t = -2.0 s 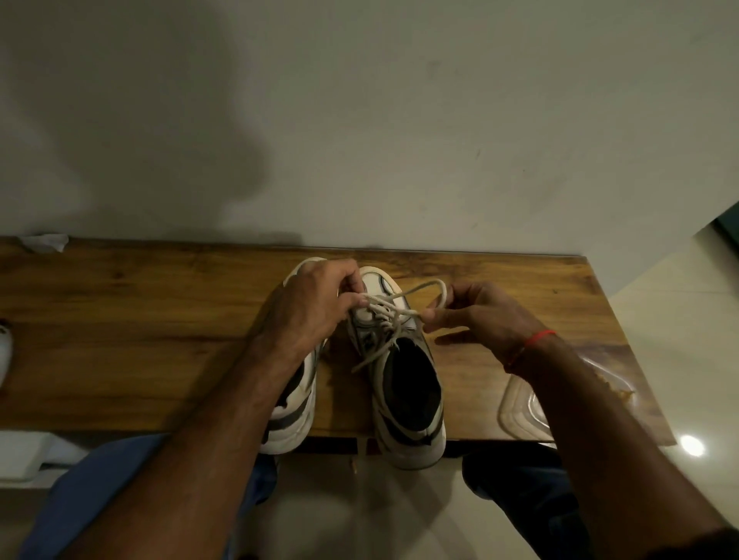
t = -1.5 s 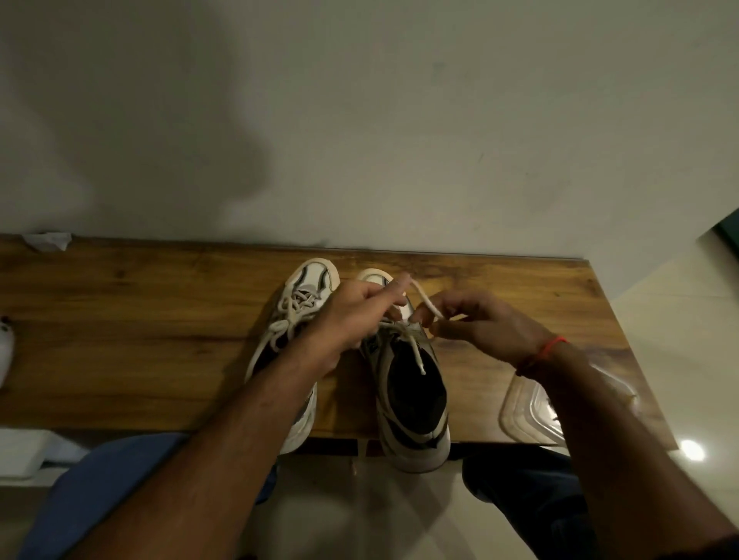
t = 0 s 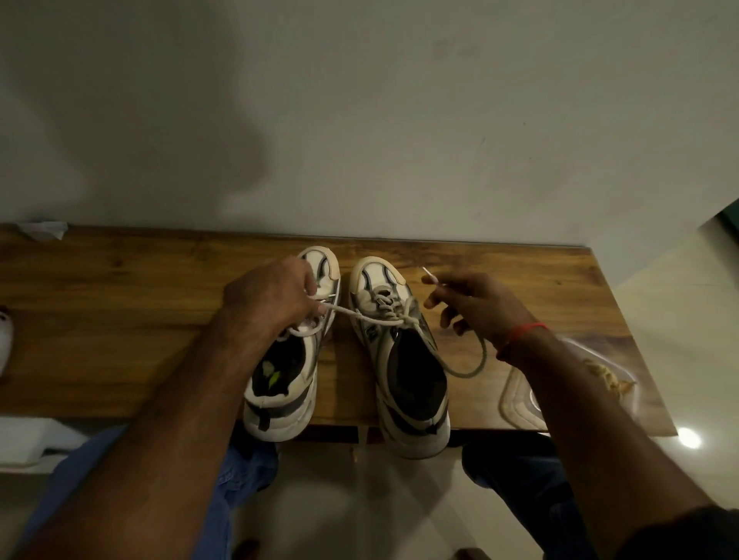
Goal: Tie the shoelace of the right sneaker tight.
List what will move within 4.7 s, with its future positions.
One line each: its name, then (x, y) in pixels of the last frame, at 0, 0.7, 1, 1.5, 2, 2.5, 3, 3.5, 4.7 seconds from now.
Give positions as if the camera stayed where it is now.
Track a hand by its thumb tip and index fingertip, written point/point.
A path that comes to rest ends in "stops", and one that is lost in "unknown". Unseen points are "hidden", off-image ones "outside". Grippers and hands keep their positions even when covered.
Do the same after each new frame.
left hand: (326, 311)/(311, 295) (412, 319)/(404, 320) (407, 313)/(404, 313) (392, 311)/(386, 322) (372, 275)/(375, 280) (386, 320)/(387, 321) (406, 316)/(402, 315) (374, 325)/(391, 309) (366, 297)/(362, 283)
right hand: (441, 287)/(426, 282) (428, 313)/(420, 314) (425, 313)/(415, 317) (422, 315)/(417, 310) (422, 320)/(422, 321) (419, 318)/(416, 322) (412, 323)/(412, 321) (424, 323)/(422, 322) (415, 315)/(413, 314)

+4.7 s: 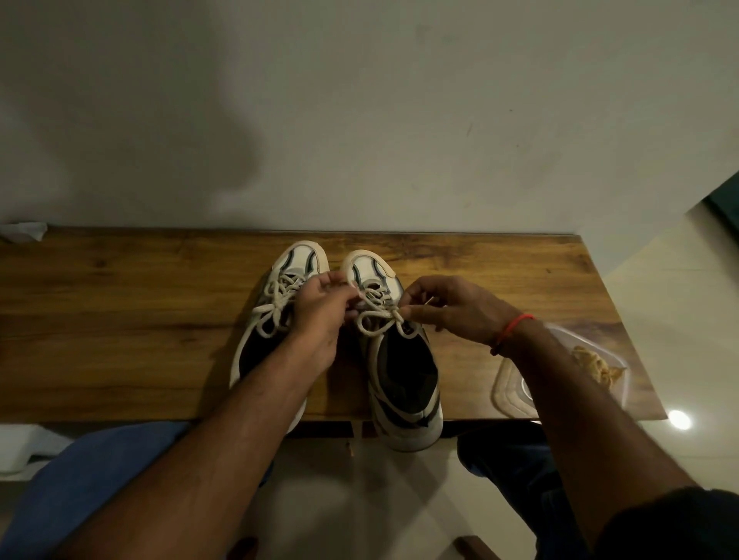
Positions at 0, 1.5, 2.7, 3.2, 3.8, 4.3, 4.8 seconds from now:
left hand: (356, 292)/(351, 278) (394, 304)/(396, 302) (392, 315)/(392, 300) (376, 289)/(401, 280) (383, 310)/(381, 304) (384, 303)/(391, 296) (374, 296)/(374, 290)
right hand: (404, 309)/(403, 308) (405, 300)/(403, 306) (410, 312)/(407, 315) (449, 307)/(451, 305) (410, 327)/(407, 319) (411, 326)/(407, 321) (413, 319)/(421, 314)

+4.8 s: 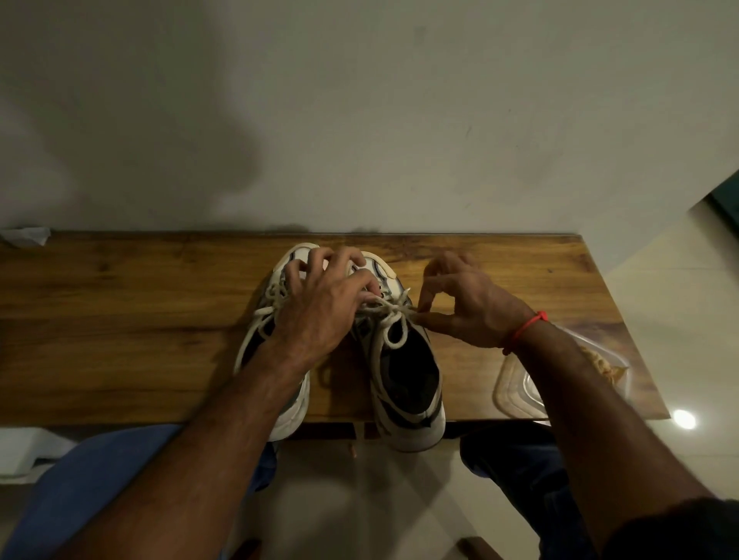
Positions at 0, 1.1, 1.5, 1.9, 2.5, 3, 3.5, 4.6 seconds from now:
white and navy sneaker: (400, 351) (404, 345) (405, 346) (396, 340) (404, 340) (374, 332) (359, 307) (359, 304)
white and navy sneaker: (277, 336) (277, 336) (277, 336) (277, 336) (284, 351) (303, 339) (291, 315) (294, 309)
left hand: (374, 297)/(375, 291) (386, 268)/(376, 234) (381, 263)/(358, 221) (335, 231)/(311, 208) (333, 377)/(262, 295) (319, 348)/(273, 283) (318, 341)/(276, 257) (328, 321)/(283, 273)
right hand: (413, 320)/(421, 314) (390, 314)/(396, 249) (386, 338)/(405, 249) (382, 361)/(390, 275) (395, 329)/(423, 282) (393, 300)/(397, 280) (388, 282)/(377, 259) (344, 303)/(371, 262)

